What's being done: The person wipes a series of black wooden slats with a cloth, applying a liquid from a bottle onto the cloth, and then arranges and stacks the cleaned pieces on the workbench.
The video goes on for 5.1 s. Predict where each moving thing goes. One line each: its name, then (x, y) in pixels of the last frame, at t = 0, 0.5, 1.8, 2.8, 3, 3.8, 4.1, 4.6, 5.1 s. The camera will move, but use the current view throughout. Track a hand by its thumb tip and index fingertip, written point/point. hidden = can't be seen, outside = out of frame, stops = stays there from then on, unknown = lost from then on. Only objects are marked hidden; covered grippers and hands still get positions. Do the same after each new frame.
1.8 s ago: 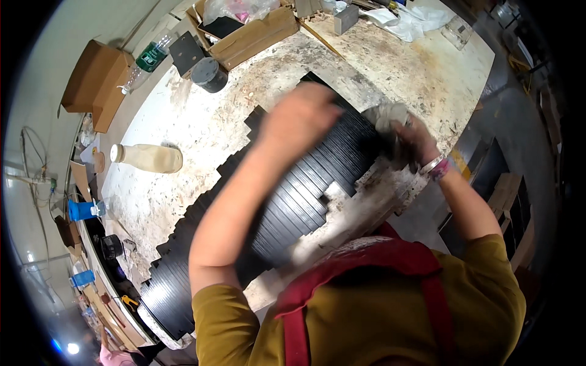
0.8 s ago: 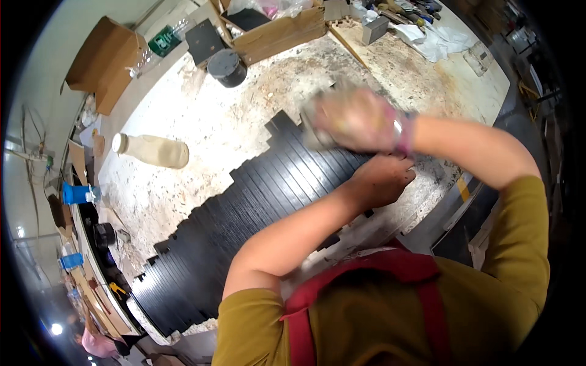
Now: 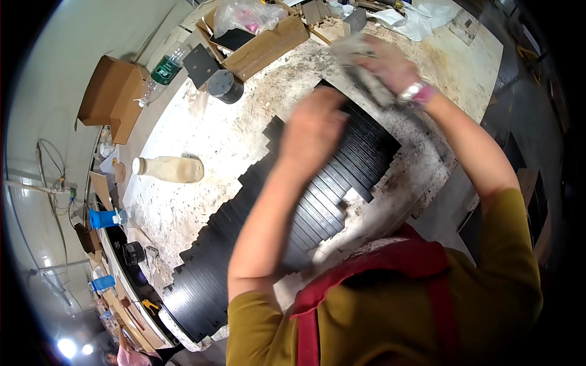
dirty grey cloth: (361, 66) (392, 136) (352, 166) (345, 168) (414, 157) (305, 96) (325, 117) (258, 137) (273, 112)
row of black wooden slats: (291, 201) (298, 206) (297, 208) (301, 205) (305, 203) (285, 188) (277, 196) (270, 203) (260, 206)
left hand: (336, 120)/(331, 99) (298, 121)/(281, 101) (335, 91)/(331, 82) (330, 96)/(326, 86) (364, 115)/(358, 97) (402, 151)/(394, 145) (400, 152)/(394, 147) (405, 150)/(398, 147) (401, 149)/(394, 142)
right hand: (350, 67)/(351, 47) (387, 125)/(391, 111) (345, 169)/(350, 164) (343, 185)/(345, 173) (414, 150)/(403, 133) (310, 100)/(303, 97) (323, 111)/(317, 109) (265, 133)/(261, 128) (293, 103)/(281, 98)

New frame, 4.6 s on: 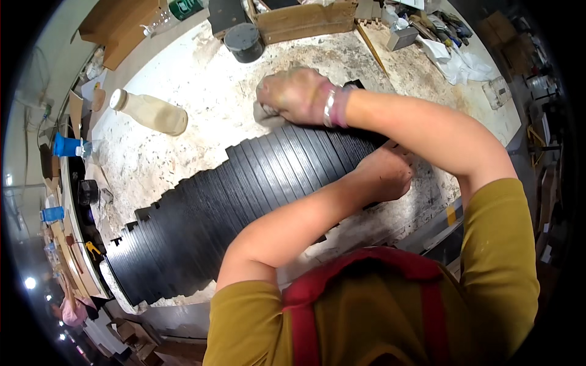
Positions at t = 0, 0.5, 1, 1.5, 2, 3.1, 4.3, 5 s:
dirty grey cloth: (269, 110) (301, 90) (392, 138) (407, 111) (303, 79) (402, 146) (325, 185) (362, 119)
row of black wooden slats: (258, 188) (248, 188) (274, 187) (274, 195) (253, 193) (278, 191) (271, 203) (263, 191)
left hand: (409, 182)/(403, 176) (407, 181)/(403, 171) (309, 101)/(296, 86) (415, 189)/(413, 170) (400, 181)/(400, 177) (362, 243)/(384, 207) (366, 105)/(363, 96) (306, 101)/(297, 90)
right hand: (280, 108)/(277, 102) (327, 90)/(316, 79) (387, 139)/(391, 120) (407, 99)/(407, 82) (308, 82)/(302, 78) (394, 135)/(397, 117) (315, 206)/(324, 194) (341, 137)/(349, 129)

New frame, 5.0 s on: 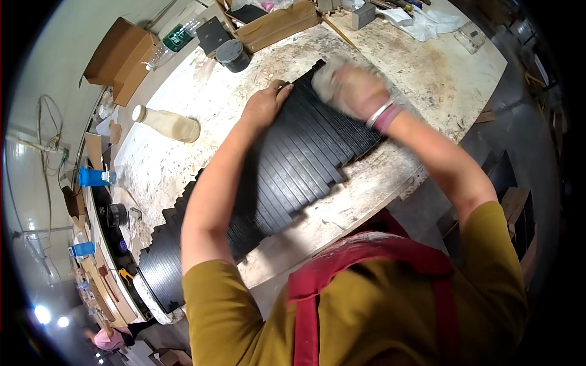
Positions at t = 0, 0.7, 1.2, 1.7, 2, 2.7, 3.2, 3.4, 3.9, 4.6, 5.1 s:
dirty grey cloth: (330, 84) (257, 223) (232, 221) (281, 237) (263, 134) (263, 104) (241, 112) (241, 138) (252, 135) (265, 106) (259, 115)
row of black wooden slats: (270, 174) (253, 180) (239, 181) (228, 210) (228, 210) (228, 210) (228, 210) (228, 210) (228, 210) (228, 210) (244, 202)
left hand: (285, 88)/(278, 83) (259, 96)/(253, 89) (222, 163)/(218, 152) (226, 177)/(217, 163) (302, 209)/(290, 186) (304, 208)/(294, 188) (306, 207)/(290, 183) (307, 207)/(293, 184) (304, 205)/(293, 184) (290, 180)/(275, 161) (246, 140)/(239, 140)
right hand: (315, 103)/(323, 96) (268, 218)/(261, 210) (241, 232)/(238, 231) (282, 227)/(267, 216) (276, 150)/(270, 146) (254, 104)/(244, 87) (248, 107)/(237, 107) (255, 141)/(248, 141) (260, 146)/(255, 142) (246, 109)/(238, 95) (246, 112)/(239, 101)

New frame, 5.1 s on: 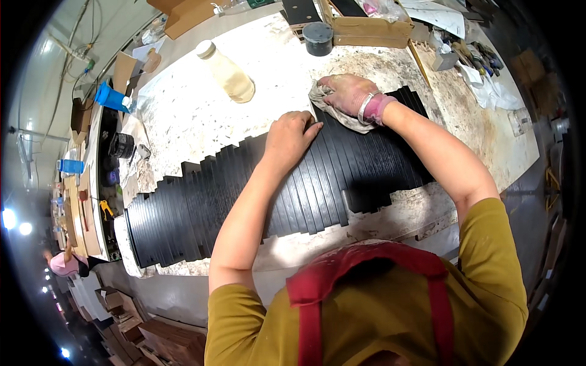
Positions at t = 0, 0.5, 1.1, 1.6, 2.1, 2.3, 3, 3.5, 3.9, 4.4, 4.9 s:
dirty grey cloth: (337, 108) (317, 104) (327, 91) (316, 98) (312, 62) (358, 33) (363, 120) (361, 126) (399, 104) (405, 114) (401, 113)
translucent bottle with white cap: (229, 74) (229, 74) (229, 74) (229, 74) (229, 74) (229, 74) (291, 89) (280, 86) (225, 78) (213, 92) (213, 92)
left hand: (317, 126)/(308, 122) (348, 193)/(349, 163) (348, 190)/(343, 157) (350, 193)/(338, 153) (338, 188)/(333, 152) (252, 119)/(234, 100) (287, 104)/(303, 69) (282, 101)/(317, 83) (235, 92)/(218, 69) (236, 105)/(240, 90) (303, 81)/(308, 70)
right hand: (327, 98)/(322, 85) (317, 121)/(316, 120) (323, 89)/(312, 82) (326, 108)/(312, 100) (321, 64)/(311, 58) (361, 31)/(353, 15) (390, 101)/(364, 95) (381, 107)/(358, 101) (422, 92)/(398, 82) (434, 102)/(414, 90) (436, 100)/(412, 87)

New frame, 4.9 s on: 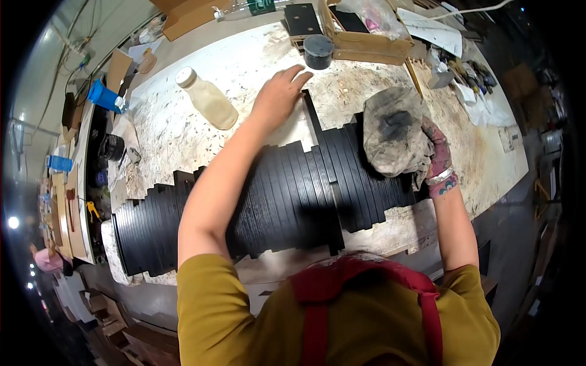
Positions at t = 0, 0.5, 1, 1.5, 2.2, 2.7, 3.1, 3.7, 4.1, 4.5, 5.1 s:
dirty grey cloth: (396, 133) (297, 102) (290, 93) (297, 114) (286, 104) (370, 64) (429, 97) (338, 124) (324, 147) (361, 101) (408, 103)
row of black wooden slats: (273, 197) (273, 197) (273, 197) (273, 197) (273, 197) (273, 197) (289, 197) (262, 199) (262, 199) (262, 199) (278, 191)
black wooden slat: (320, 134) (320, 134) (320, 134) (320, 134) (320, 134) (320, 135) (339, 176) hidden hidden hidden hidden
left hand: (300, 97)/(305, 85) (332, 195)/(331, 167) (329, 195)/(329, 169) (322, 193)/(326, 171) (319, 191)/(325, 169) (307, 104)/(304, 89) (321, 143)/(320, 129) (345, 218)/(346, 190) (349, 217)/(348, 189) (352, 213)/(350, 184) (321, 114)/(311, 90)
right hand: (431, 120)/(408, 107) (306, 112)/(291, 106) (300, 106)/(294, 103) (306, 114)/(297, 113) (293, 106)/(286, 104) (377, 75)/(369, 55) (431, 106)/(433, 91) (364, 131)/(358, 124) (327, 156)/(319, 160) (370, 101)/(358, 81) (409, 104)/(410, 87)

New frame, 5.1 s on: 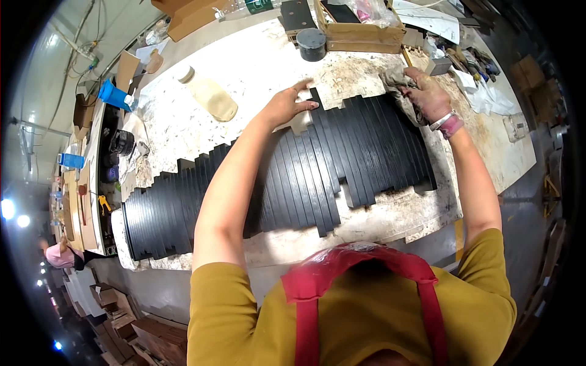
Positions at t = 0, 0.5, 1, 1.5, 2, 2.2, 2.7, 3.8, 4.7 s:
dirty grey cloth: (401, 88) (373, 69) (301, 97) (291, 87) (296, 65) (293, 94) (435, 58) (427, 158) (444, 108)
row of black wooden slats: (279, 178) (272, 182) (272, 182) (272, 182) (272, 182) (272, 182) (272, 182) (283, 178) (278, 162)
left hand: (314, 101)/(305, 80) (338, 160)/(337, 132) (346, 178)/(342, 145) (348, 179)/(343, 146) (346, 182)/(343, 147) (345, 182)/(342, 149) (307, 107)/(308, 88) (328, 100)/(321, 105) (385, 172)/(396, 142)
right hand: (402, 89)/(403, 72) (383, 79)/(373, 57) (310, 106)/(304, 106) (303, 92)/(297, 94) (302, 67)/(295, 67) (302, 91)/(294, 90) (436, 64)/(434, 47) (426, 163)/(424, 150) (441, 113)/(447, 96)

